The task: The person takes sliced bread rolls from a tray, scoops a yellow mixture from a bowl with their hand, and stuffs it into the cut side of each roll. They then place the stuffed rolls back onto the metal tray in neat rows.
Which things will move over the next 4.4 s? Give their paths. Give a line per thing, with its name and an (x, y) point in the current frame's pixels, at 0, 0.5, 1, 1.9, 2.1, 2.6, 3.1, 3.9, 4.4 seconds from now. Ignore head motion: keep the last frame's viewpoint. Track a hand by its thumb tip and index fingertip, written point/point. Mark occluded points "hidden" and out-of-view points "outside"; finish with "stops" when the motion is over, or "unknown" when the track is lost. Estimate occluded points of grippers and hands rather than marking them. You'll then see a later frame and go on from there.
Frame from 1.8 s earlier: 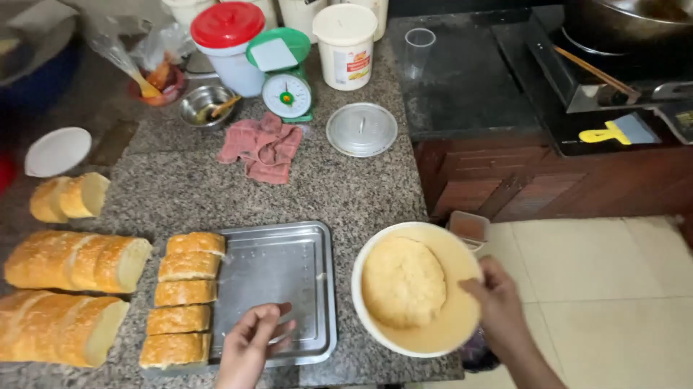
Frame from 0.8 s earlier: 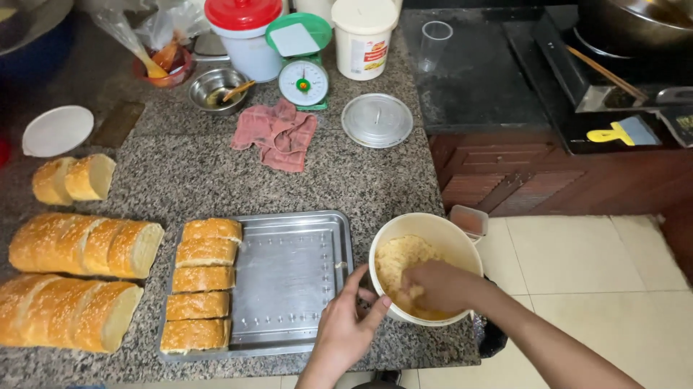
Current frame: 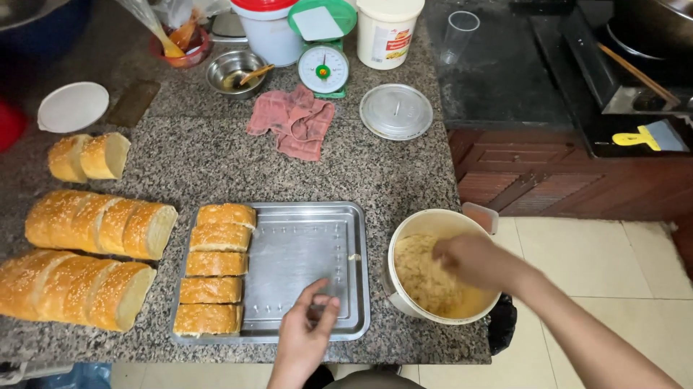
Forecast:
sesame bread slice: (122, 296) (122, 296) (122, 296) (122, 296) (122, 296) (115, 286) (193, 287) (464, 254) (445, 250)
left hand: (340, 305)/(330, 281) (328, 308)/(322, 286) (314, 302)/(311, 285) (103, 342)/(105, 337) (101, 322)/(123, 331) (106, 286)/(91, 319) (142, 291)/(134, 260) (475, 293)/(472, 224) (449, 288)/(449, 229)
right hand: (448, 263)/(432, 265) (439, 245)/(431, 240) (456, 242)/(476, 260) (468, 259)/(454, 243) (458, 255)/(453, 233) (426, 252)/(431, 240) (369, 281)/(365, 248) (548, 234)/(547, 209) (538, 234)/(526, 221)

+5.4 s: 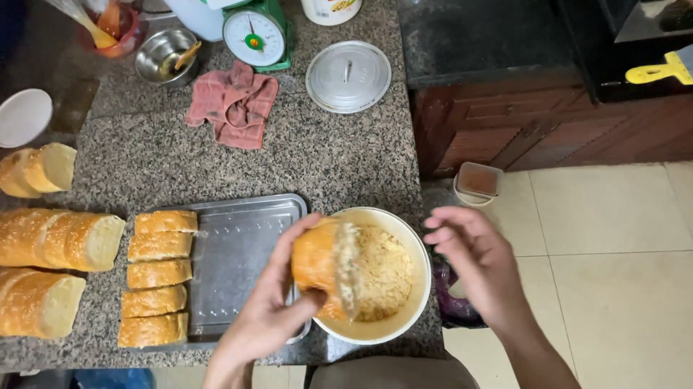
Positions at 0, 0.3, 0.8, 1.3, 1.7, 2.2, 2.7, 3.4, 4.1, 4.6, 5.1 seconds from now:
sesame bread slice: (326, 267) (339, 279) (328, 286) (317, 286) (317, 286) (321, 287) (319, 259) (376, 281) (373, 256) (371, 261) (356, 265)
left hand: (319, 303)/(318, 219) (314, 309)/(322, 222) (303, 315)/(310, 232) (291, 315)/(295, 231) (291, 317)/(296, 233) (299, 321)/(298, 232) (308, 299)/(277, 226) (387, 344)/(391, 216) (376, 304)/(380, 231) (379, 298)/(379, 244) (359, 311)/(361, 229)
right hand: (441, 236)/(433, 215) (376, 266)/(368, 236) (388, 273)/(380, 252) (383, 282)/(376, 273) (380, 288)/(376, 280) (363, 327)/(332, 269) (355, 317)/(367, 244) (392, 270)/(376, 233) (460, 216)/(440, 202) (451, 218)/(432, 211) (468, 215)/(452, 209)

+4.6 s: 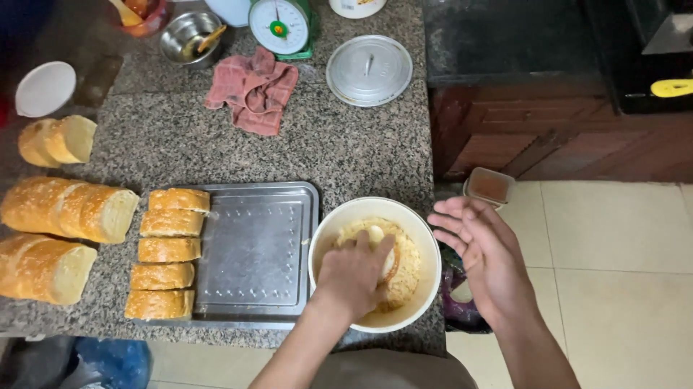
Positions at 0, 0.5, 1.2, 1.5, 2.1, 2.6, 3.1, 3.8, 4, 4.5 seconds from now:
sesame bread slice: (381, 254) (368, 255) (340, 269) (352, 276) (330, 267) (315, 275) (277, 275) (238, 209) (235, 202) (238, 202)
left hand: (387, 290)/(391, 237) (368, 300)/(376, 219) (321, 295)/(328, 214) (334, 302)/(345, 220) (308, 293)/(316, 215) (291, 299)/(300, 221) (249, 300)/(256, 226) (211, 218)/(211, 209) (207, 209)/(213, 205) (205, 216)/(209, 206)
right hand: (466, 215)/(448, 207) (485, 214)/(469, 208) (403, 255)/(400, 247) (374, 270)/(372, 253) (387, 290)/(378, 283) (370, 287)/(357, 252) (313, 267)/(294, 224) (257, 202)/(267, 199) (252, 194)/(264, 197) (261, 194)/(271, 197)

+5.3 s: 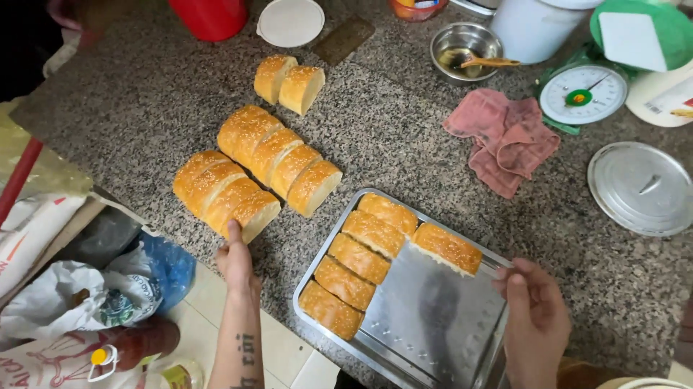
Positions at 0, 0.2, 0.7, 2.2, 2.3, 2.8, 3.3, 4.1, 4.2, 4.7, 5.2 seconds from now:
sesame bread slice: (250, 214) (258, 210) (374, 302) outside outside outside outside outside outside outside outside
left hand: (231, 221)/(233, 240) (254, 207)/(233, 225) (345, 299)/(329, 253) outside outside outside outside outside outside outside outside
right hand: (518, 275)/(515, 264) (518, 286)/(510, 276) (456, 370)/(472, 290) outside outside outside outside outside outside outside outside

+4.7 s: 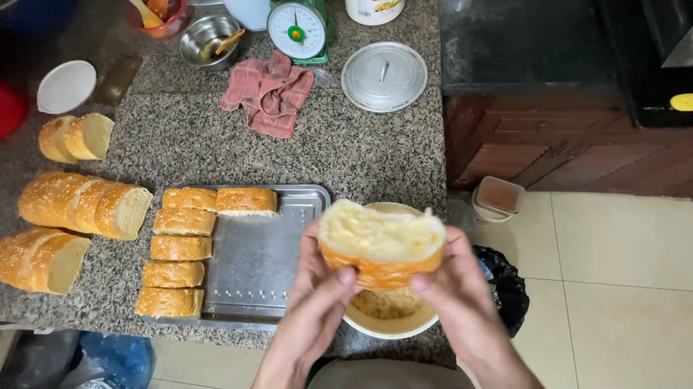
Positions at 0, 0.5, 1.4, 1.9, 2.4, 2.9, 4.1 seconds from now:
sesame bread slice: (381, 245) (407, 273) (393, 250) (398, 254) (403, 260) (365, 268) (282, 262)
left hand: (355, 277)/(339, 216) (423, 329)/(430, 206) (393, 290)/(403, 229) (390, 290)/(407, 230) (400, 291)/(411, 245) (341, 288)/(356, 205) (265, 282)/(257, 206)
right hand: (415, 286)/(420, 237) (430, 263)/(411, 231) (502, 223)/(484, 212) (512, 231)/(500, 218) (505, 233)/(493, 222) (413, 262)/(404, 245) (367, 289)/(361, 264)

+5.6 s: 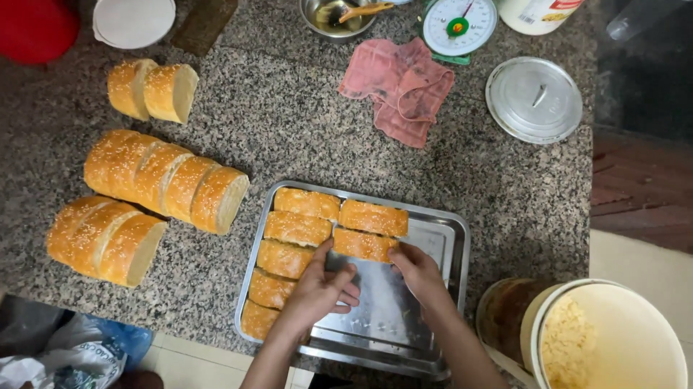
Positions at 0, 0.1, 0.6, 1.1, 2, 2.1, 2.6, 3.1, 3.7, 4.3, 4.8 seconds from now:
sesame bread slice: (220, 199) (220, 199) (220, 199) (220, 199) (220, 199) (220, 199) (218, 195) (215, 190) (506, 336) (574, 322) (560, 320)
left hand: (353, 269)/(330, 240) (347, 271)/(334, 238) (160, 315)/(148, 298) (178, 314)/(176, 299) (116, 279)/(124, 288) (129, 276)/(142, 281) (191, 209)/(201, 235) (208, 203)/(180, 224) outside/(520, 304) outside/(637, 318) (601, 383)/(618, 320)
right hand: (391, 249)/(388, 243) (402, 258)/(408, 247) (408, 313)/(409, 308) (448, 284)/(451, 272) unknown

